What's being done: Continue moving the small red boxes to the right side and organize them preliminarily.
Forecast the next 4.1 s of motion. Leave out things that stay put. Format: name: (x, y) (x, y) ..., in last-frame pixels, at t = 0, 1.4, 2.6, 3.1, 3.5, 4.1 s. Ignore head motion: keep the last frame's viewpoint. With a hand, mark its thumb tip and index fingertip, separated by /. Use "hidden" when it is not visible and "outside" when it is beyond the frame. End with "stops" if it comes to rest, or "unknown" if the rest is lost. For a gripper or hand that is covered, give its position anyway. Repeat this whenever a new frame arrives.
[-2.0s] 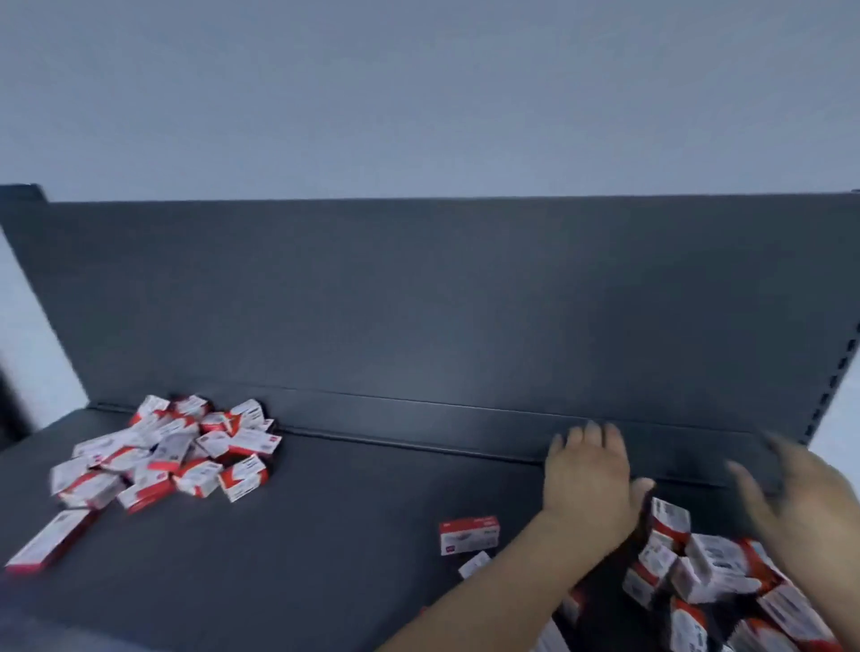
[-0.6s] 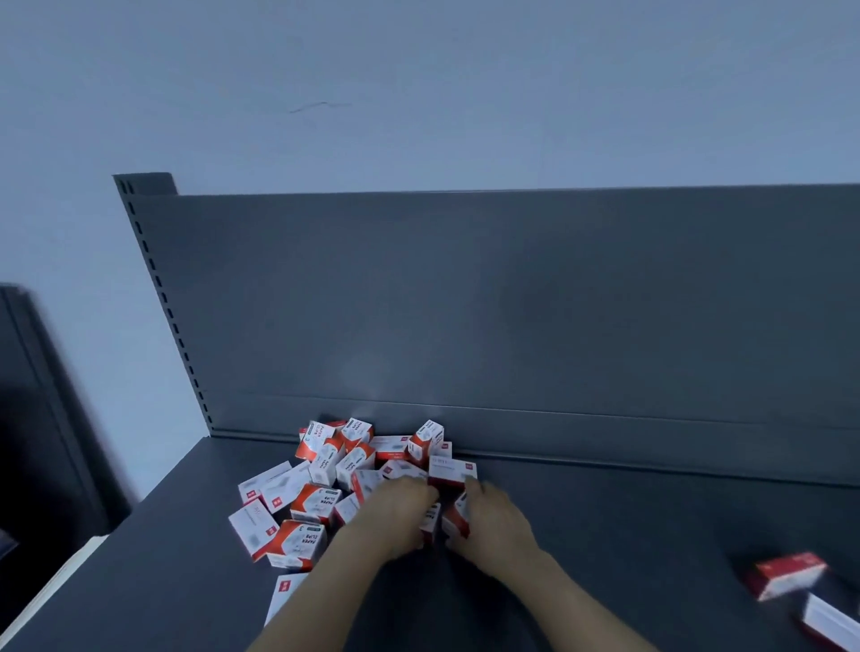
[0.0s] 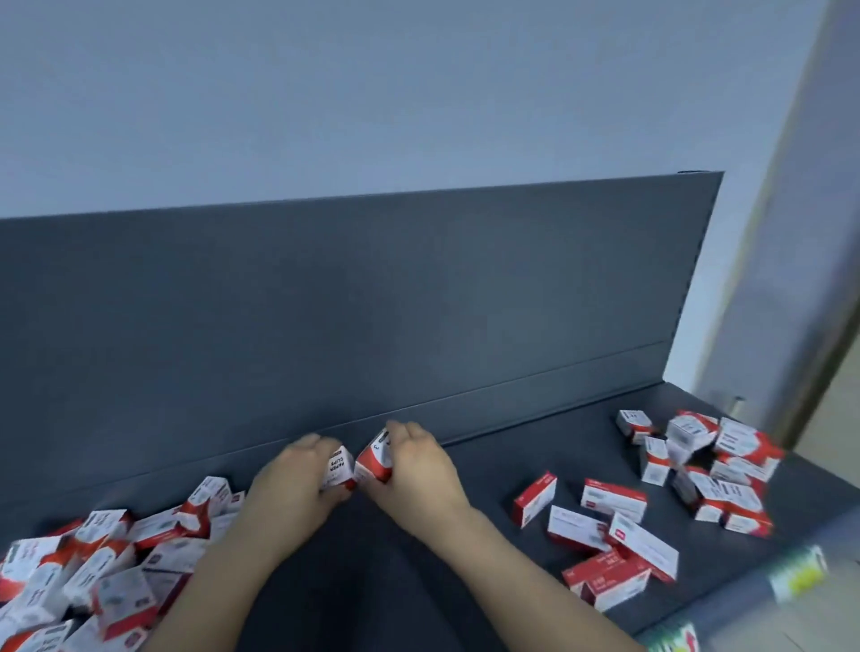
red and white paper clip box: (339, 469) (740, 462) hidden hidden hidden hidden
red and white paper clip box: (375, 457) (782, 495) hidden hidden hidden hidden
red and white paper clip box: (38, 639) (38, 639) (38, 639) (47, 642) (47, 641) (20, 616)
left hand: (354, 479)/(348, 451) (751, 467)/(729, 441) (260, 501)/(234, 487) outside outside outside
right hand: (359, 469)/(385, 432) (752, 495)/(771, 448) (324, 461)/(337, 412) outside/(41, 614) outside/(34, 631) outside/(30, 580)

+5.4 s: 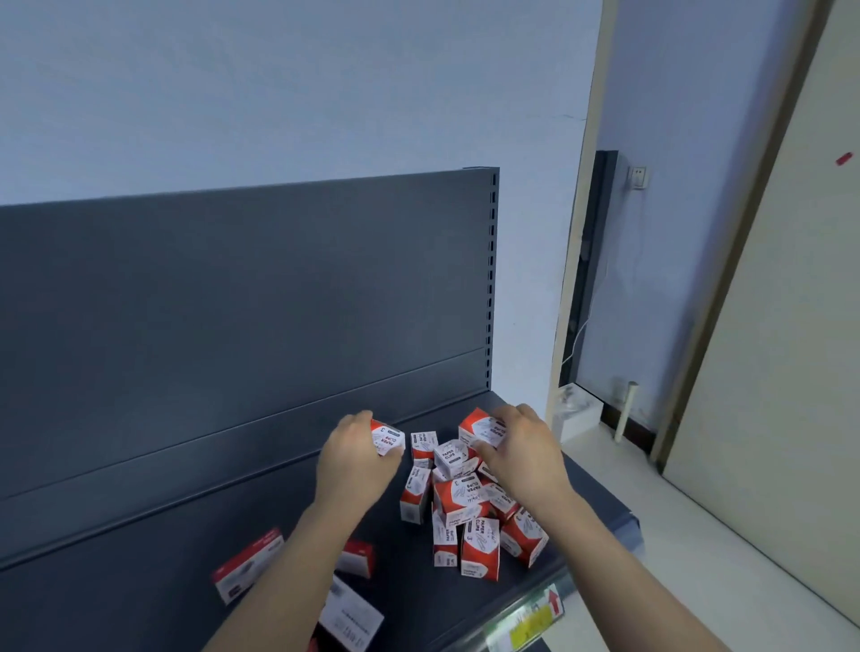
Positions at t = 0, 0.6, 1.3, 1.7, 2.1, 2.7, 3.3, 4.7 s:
red and white paper clip box: (387, 438) (397, 461) hidden hidden hidden hidden (395, 468) (395, 468)
red and white paper clip box: (481, 430) (450, 432) hidden hidden hidden hidden (456, 434) (456, 434)
flat red and white staple box: outside outside outside outside outside outside outside (260, 604)
left hand: (398, 437)/(369, 404) (412, 466)/(383, 436) (200, 428)/(174, 401) outside outside outside outside (154, 554)/(142, 551)
right hand: (473, 434)/(489, 402) (441, 436)/(456, 406) (260, 427)/(282, 379) outside outside outside outside (227, 545)/(252, 482)

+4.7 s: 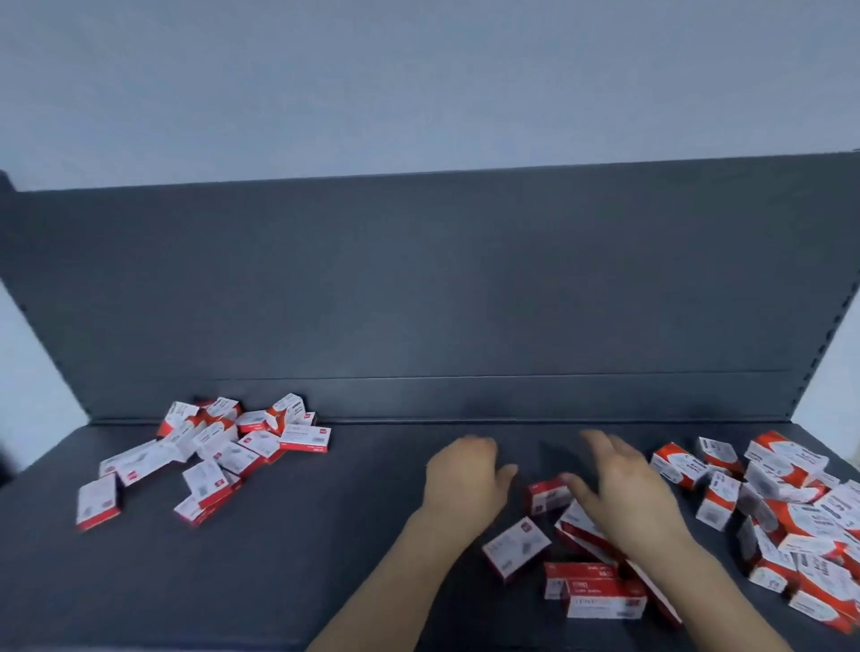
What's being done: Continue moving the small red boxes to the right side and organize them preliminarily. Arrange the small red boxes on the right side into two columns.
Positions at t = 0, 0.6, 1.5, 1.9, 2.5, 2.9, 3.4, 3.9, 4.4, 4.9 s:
flat red and white staple box: (97, 501) (97, 501) (85, 497) (80, 495) (299, 406) (483, 463) (526, 538) (510, 536) stops
flat red and white staple box: (207, 483) (207, 483) (196, 480) (203, 475) (379, 420) (562, 464) (577, 512) hidden hidden hidden
left hand: (516, 453)/(494, 447) (319, 412)/(300, 399) (130, 484)/(87, 484) (58, 518)/(62, 505) (295, 420)/(287, 381) (474, 477)/(474, 436) (519, 550)/(521, 503) (452, 490)/(435, 475) (243, 439)/(234, 419) (176, 436)/(169, 426)
right hand: (563, 469)/(579, 425) (349, 395)/(366, 348) (171, 489)/(207, 453) (184, 480)/(213, 449) (368, 427)/(393, 406) (554, 472)/(577, 439) (573, 524)/(584, 483) (510, 463)/(528, 430) (295, 431)/(314, 391) (179, 442)/(213, 415)

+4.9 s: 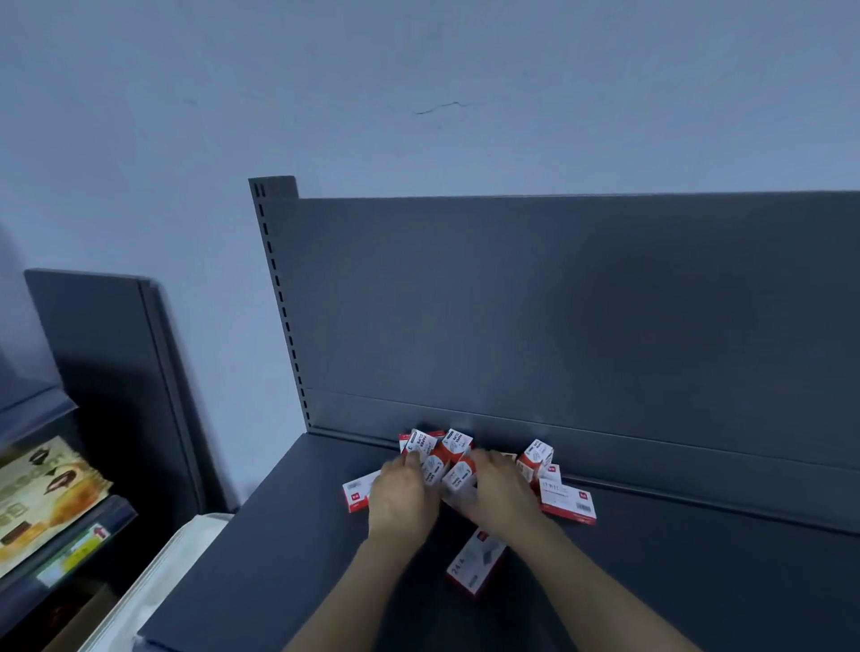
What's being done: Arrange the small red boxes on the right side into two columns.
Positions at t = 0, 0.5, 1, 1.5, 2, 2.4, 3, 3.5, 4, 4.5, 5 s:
red and white paper clip box: (434, 467) (434, 464) (431, 458) (442, 452) (587, 435) outside outside outside outside stops
red and white paper clip box: (460, 475) (457, 475) (448, 465) (459, 460) (610, 449) outside outside outside outside stops
red and white paper clip box: (535, 460) (535, 460) (538, 453) (527, 461) (669, 443) outside outside outside hidden hidden hidden
left hand: (437, 474)/(422, 458) (441, 459)/(430, 461) (457, 470)/(437, 464) (469, 465)/(450, 457) (628, 453)/(591, 431) outside outside outside outside outside/(827, 488) (478, 467)/(455, 451)
right hand: (445, 483)/(466, 454) (437, 482)/(454, 453) (458, 499)/(470, 440) (517, 461)/(529, 430) (678, 447)/(694, 404) outside outside outside outside outside (516, 515)/(499, 455)

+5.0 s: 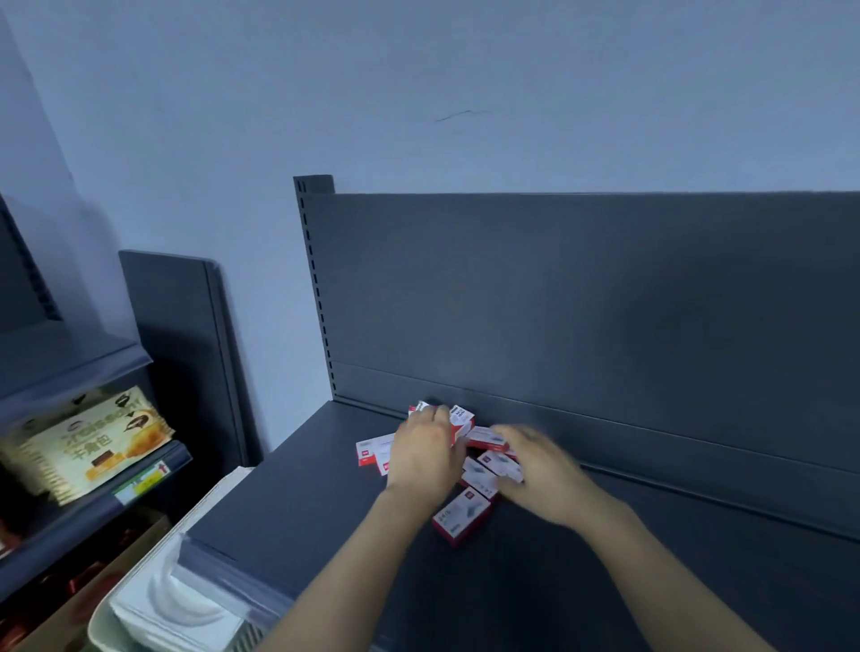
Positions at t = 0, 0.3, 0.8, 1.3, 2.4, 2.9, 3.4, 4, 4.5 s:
flat red and white staple box: (383, 460) (407, 453) (410, 457) (508, 428) outside outside outside stops
flat red and white staple box: (461, 515) (454, 522) (446, 520) (554, 504) outside outside hidden hidden hidden
flat red and white staple box: (372, 449) (372, 449) (372, 449) (372, 449) (372, 449) (372, 449) (372, 449) (395, 442) (394, 448)
flat red and white staple box: (554, 476) (554, 476) (554, 476) (554, 476) (554, 476) (554, 476) (546, 471) (535, 465) (539, 471)
left hand: (465, 430)/(449, 417) (408, 456)/(389, 424) (402, 465)/(397, 441) (515, 447)/(501, 428) outside/(846, 644) outside/(845, 615) (674, 493)/(632, 458) (406, 439)/(389, 422) (396, 448)/(388, 440)
right hand: (492, 472)/(485, 421) (472, 528)/(439, 484) (452, 525)/(446, 500) (565, 517)/(566, 491) outside outside (748, 475)/(750, 425) (515, 484)/(530, 457) (531, 483)/(543, 455)

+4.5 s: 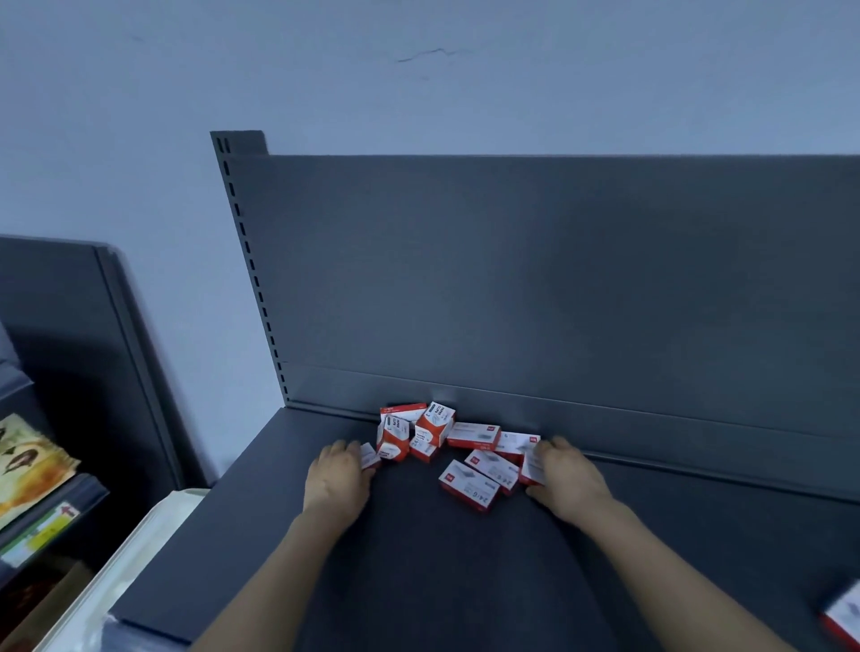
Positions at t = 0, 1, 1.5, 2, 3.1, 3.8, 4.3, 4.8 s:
flat red and white staple box: (367, 456) (757, 466) (858, 590) outside outside stops
flat red and white staple box: (532, 467) outside outside outside hidden hidden outside outside
flat red and white staple box: (469, 485) (469, 485) (469, 485) (469, 485) (474, 486) (470, 492) (643, 455) (832, 526)
flat red and white staple box: (493, 469) (493, 469) (493, 469) (493, 469) (492, 468) (498, 471) (679, 443) outside
left hand: (372, 459)/(360, 450) (807, 482)/(764, 454) outside outside/(832, 562) (492, 516)/(472, 449) (482, 502)/(472, 483) (652, 468)/(630, 461) (843, 541)/(796, 518)
right hand: (528, 483)/(535, 449) outside outside outside (502, 486)/(505, 459) (506, 481)/(510, 458) (703, 458)/(705, 434) outside

